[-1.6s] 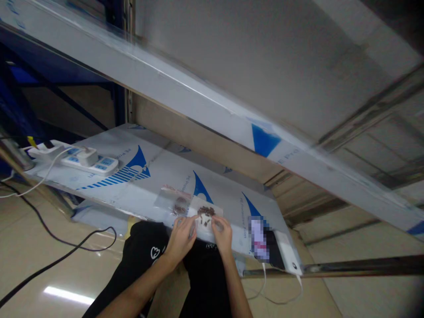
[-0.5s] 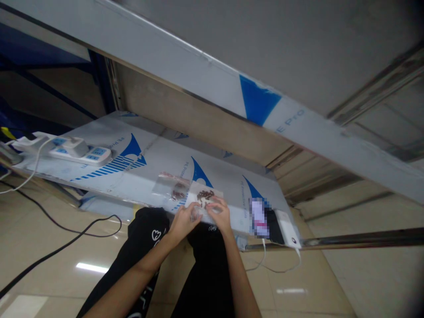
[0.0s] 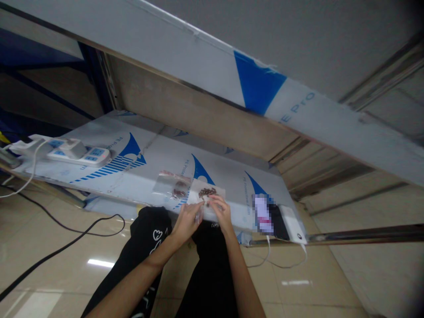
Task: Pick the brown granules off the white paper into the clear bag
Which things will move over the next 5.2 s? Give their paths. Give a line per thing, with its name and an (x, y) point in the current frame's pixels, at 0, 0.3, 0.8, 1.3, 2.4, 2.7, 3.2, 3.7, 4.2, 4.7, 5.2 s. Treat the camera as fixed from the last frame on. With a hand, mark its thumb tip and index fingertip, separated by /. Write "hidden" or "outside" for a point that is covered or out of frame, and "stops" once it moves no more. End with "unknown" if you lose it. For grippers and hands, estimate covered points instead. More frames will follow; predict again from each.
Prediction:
left hand: (201, 214)/(206, 204) (203, 214)/(207, 209) (204, 216)/(209, 209) (198, 201)/(201, 208) (197, 210)/(200, 206) (194, 210)/(197, 206) (196, 211)/(199, 206) (199, 202)/(202, 207) (200, 209)/(201, 209) (198, 215)/(200, 214) (197, 213)/(198, 211)
right hand: (211, 202)/(207, 204) (218, 203)/(221, 194) (215, 201)/(214, 198) (213, 200)/(213, 198) (202, 200)/(203, 199) (200, 208)/(200, 206) (208, 200)/(203, 200) (208, 201)/(207, 197) (203, 198)/(204, 196) (198, 214)/(198, 213) (202, 200)/(202, 195)

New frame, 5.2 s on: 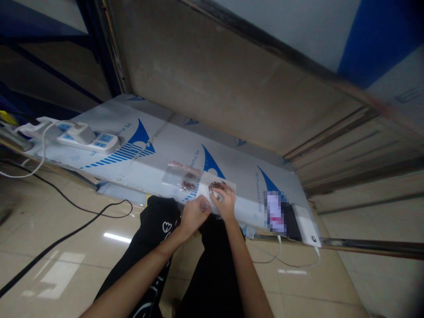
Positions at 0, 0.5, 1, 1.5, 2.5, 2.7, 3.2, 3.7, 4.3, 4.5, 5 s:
small clear plastic bag: (203, 207) (202, 206) (201, 206) (202, 206) (200, 205) (200, 206) (202, 208) (201, 216) (197, 218) (198, 219) (198, 222)
left hand: (207, 207)/(208, 205) (205, 205)/(206, 203) (205, 205)/(205, 204) (204, 206)/(205, 203) (203, 206)/(204, 202) (205, 206)/(207, 202) (205, 197)/(209, 197) (200, 203)/(198, 203) (192, 208)/(192, 214) (194, 209)/(195, 210) (195, 213)/(194, 213)
right hand: (212, 194)/(213, 189) (209, 191)/(210, 190) (204, 201)/(203, 202) (213, 192)/(213, 187) (205, 201)/(205, 199) (208, 201)/(205, 200) (203, 204)/(199, 202) (211, 209)/(207, 205) (210, 211)/(205, 209) (211, 210)/(206, 211) (209, 214)/(204, 216)

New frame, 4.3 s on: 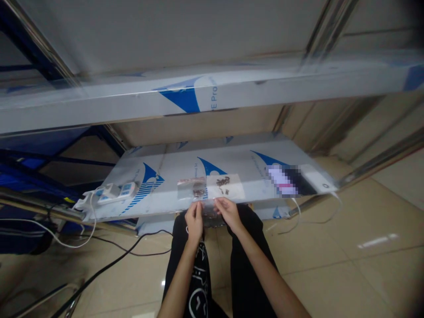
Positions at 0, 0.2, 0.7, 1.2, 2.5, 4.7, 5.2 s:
right hand: (216, 200)/(214, 202) (216, 200)/(215, 203) (215, 203)/(213, 206) (211, 206)/(210, 207) (215, 202)/(211, 208) (242, 201)/(245, 188) unknown

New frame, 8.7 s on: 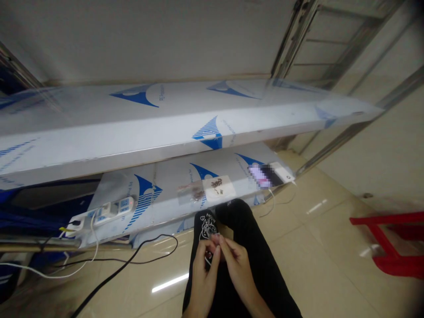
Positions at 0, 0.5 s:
small clear plastic bag: (213, 248) (209, 257)
left hand: (218, 249)/(218, 251) (210, 257)/(213, 255)
right hand: (221, 240)/(212, 238) (213, 263)/(208, 251)

